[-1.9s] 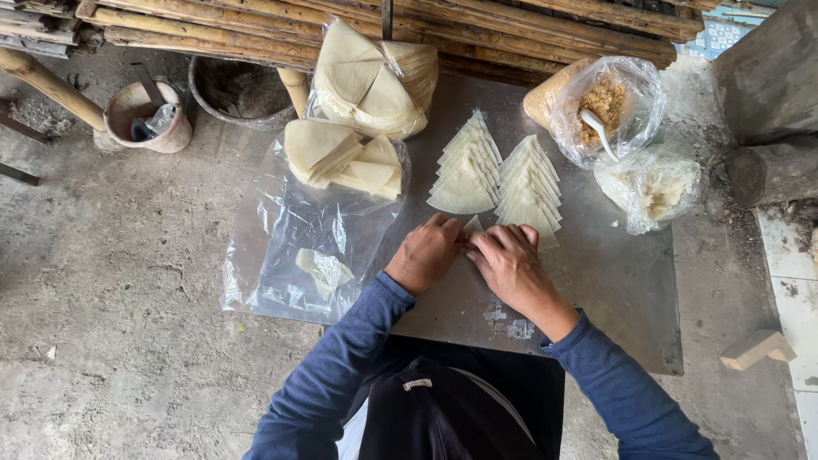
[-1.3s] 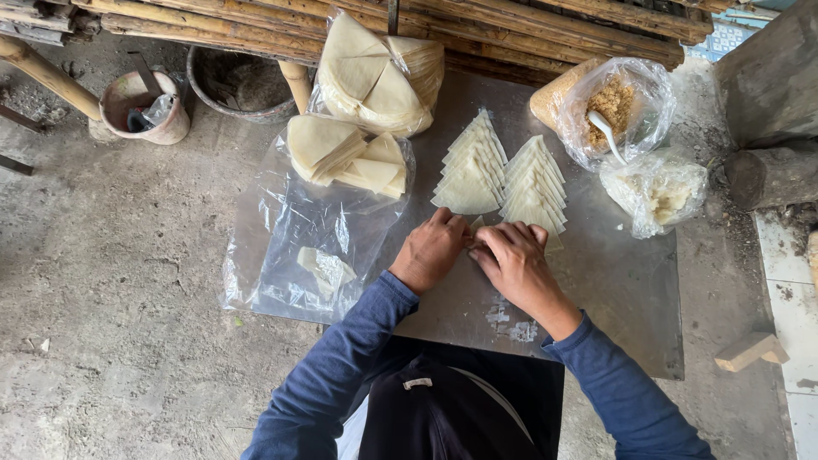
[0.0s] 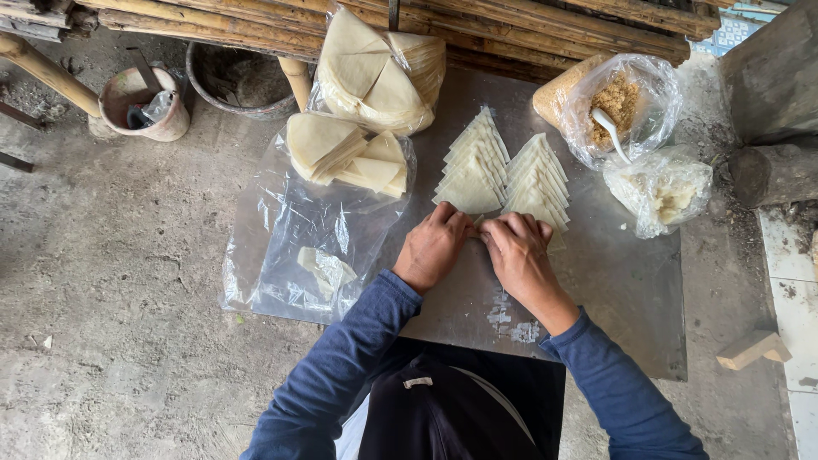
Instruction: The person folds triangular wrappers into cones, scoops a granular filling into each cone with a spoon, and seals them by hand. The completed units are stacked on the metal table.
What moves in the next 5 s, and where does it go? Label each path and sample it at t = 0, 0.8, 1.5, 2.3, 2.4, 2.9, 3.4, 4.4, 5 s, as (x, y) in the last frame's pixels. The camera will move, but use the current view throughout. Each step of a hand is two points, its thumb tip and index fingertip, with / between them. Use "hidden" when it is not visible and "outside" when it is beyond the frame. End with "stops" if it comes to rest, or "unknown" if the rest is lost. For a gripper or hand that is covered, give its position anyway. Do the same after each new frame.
triangular pastry wrapper: (478, 227) (465, 253) (471, 232) hidden hidden hidden hidden hidden hidden
triangular pastry wrapper: hidden hidden hidden (474, 197) (474, 197) (474, 197) (470, 174) (481, 242) (482, 256)
left hand: (467, 230)/(466, 223) (451, 256)/(461, 232) (451, 245)/(453, 228) (449, 231)/(444, 215) (448, 223)/(440, 211) (446, 200)/(437, 197) (455, 201)/(451, 195) (460, 250)/(450, 246) (453, 259)/(448, 248)
right hand: (483, 237)/(480, 229) (466, 279)/(476, 239) (474, 238)/(476, 226) (485, 336)/(484, 331) (484, 333)/(485, 324) (495, 336)/(483, 310) (480, 182)/(482, 175) (473, 272)/(468, 256) (606, 173)/(612, 148)

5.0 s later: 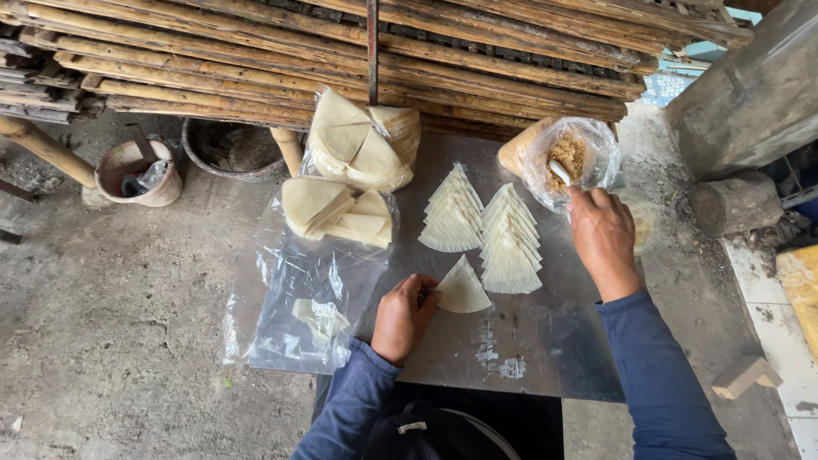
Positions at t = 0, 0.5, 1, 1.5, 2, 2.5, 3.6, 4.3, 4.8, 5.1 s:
white plastic spoon: (562, 174) (568, 174) (578, 165) (577, 166) (580, 170) (571, 170) (482, 279) (472, 281) stops
right hand: (569, 206)/(571, 184) (582, 188)/(585, 173) (587, 185)/(593, 177) (590, 183)/(590, 178) (602, 178)/(599, 175) (588, 182)/(586, 178) (514, 285)/(507, 280) (505, 295)/(497, 286) (508, 300)/(500, 291) (501, 300)/(494, 288)

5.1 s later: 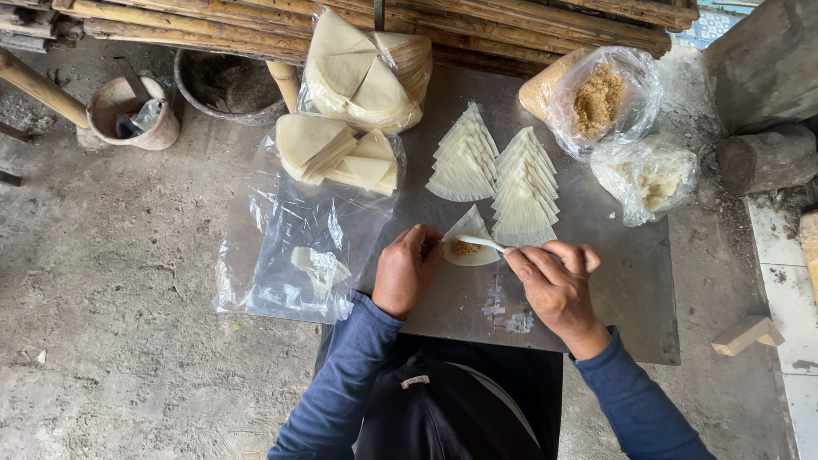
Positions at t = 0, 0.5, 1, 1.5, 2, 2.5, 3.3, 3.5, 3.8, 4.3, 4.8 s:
white plastic spoon: (483, 241) (533, 213) (581, 115) (592, 120) stops
left hand: (441, 245)/(437, 236) (444, 246)/(437, 236) (444, 242)/(442, 234) (451, 249)/(450, 236) (453, 252)/(451, 240) (452, 255)/(454, 244) stops
right hand: (514, 262)/(508, 250) (559, 235)/(561, 228) (586, 157)/(584, 127) (496, 261)/(491, 250) (501, 262)/(494, 250) (496, 255)/(489, 248) (484, 259)/(474, 248) (470, 259)/(470, 241) (471, 262)/(471, 249) (486, 257)/(489, 242) (482, 261)/(475, 249)

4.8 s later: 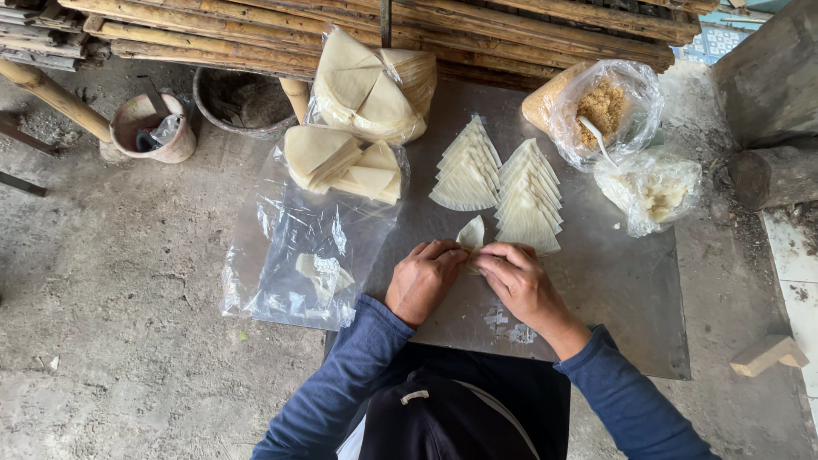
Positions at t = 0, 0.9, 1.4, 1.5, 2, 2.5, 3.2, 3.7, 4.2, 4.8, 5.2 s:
left hand: (457, 265)/(463, 253) (469, 287)/(465, 259) (462, 277)/(465, 260) (467, 268)/(465, 258) (468, 250)/(467, 239) (469, 262)/(464, 250) (466, 246)/(461, 241) (466, 248)/(464, 243) (468, 245)/(461, 237) (465, 224)/(462, 219) (459, 231)/(467, 214)
right hand: (484, 272)/(477, 260) (480, 269)/(476, 255) (484, 268)/(479, 258) (485, 267)/(478, 257) (483, 260)/(484, 251) (477, 262)/(478, 259) (471, 263)/(474, 254) (474, 256)/(475, 247) (475, 254)/(477, 244) (483, 256)/(483, 235) (475, 238)/(484, 197)

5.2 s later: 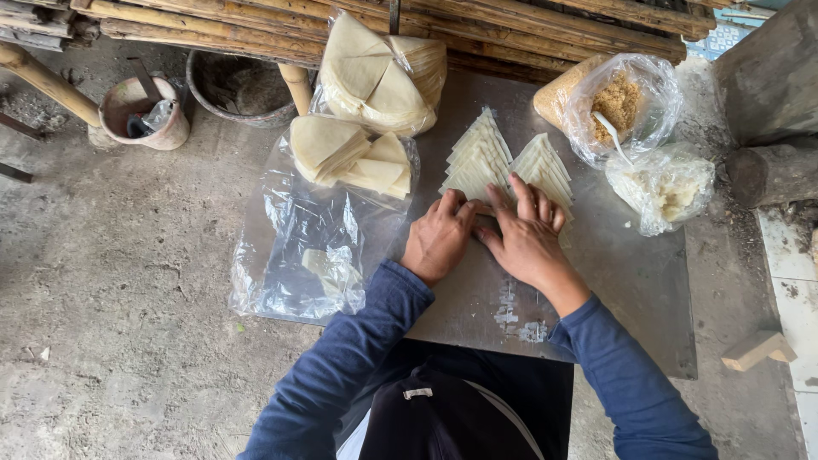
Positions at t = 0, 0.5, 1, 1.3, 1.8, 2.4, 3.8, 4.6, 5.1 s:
triangular pastry wrapper: (483, 220) (487, 211) (500, 369) hidden hidden hidden hidden hidden hidden
triangular pastry wrapper: hidden hidden (481, 183) (481, 183) (481, 183) (467, 180) (480, 260) stops
left hand: (467, 223)/(475, 206) (477, 212)/(476, 203) (452, 192)/(448, 181) (448, 189)/(436, 182) (452, 185)/(444, 183) (454, 179)/(446, 180) (453, 262)/(444, 251) stops
right hand: (481, 231)/(492, 189) (500, 218)/(501, 206) (512, 372)/(508, 364) (477, 338)/(480, 330) (482, 415)/(468, 391) (472, 187)/(475, 172) (604, 159)/(615, 133) (627, 139)/(631, 133) (639, 135)/(636, 134)

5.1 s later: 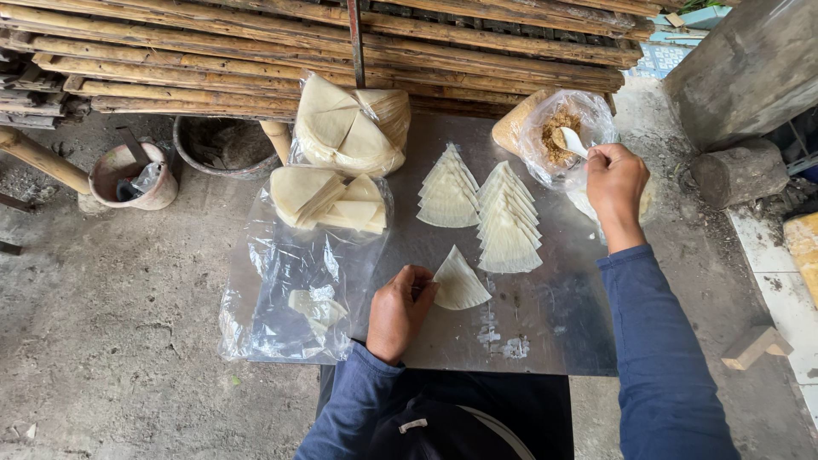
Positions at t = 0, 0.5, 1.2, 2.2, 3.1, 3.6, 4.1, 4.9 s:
white plastic spoon: (576, 144) (539, 197) (461, 279) (459, 279) (560, 149) stops
left hand: (434, 284)/(427, 276) (431, 285)/(421, 273) (424, 280)/(417, 273) (425, 284)/(422, 275) (431, 283)/(430, 275) (437, 289)/(436, 279) (445, 289)/(443, 279) (444, 295)/(444, 283)
right hand: (594, 153)/(591, 152) (565, 214)/(559, 205) (496, 296)/(484, 278) (492, 294)/(482, 285) (555, 183)/(555, 158) (482, 296)/(478, 286) (487, 296)/(484, 288) (466, 294)/(462, 281)

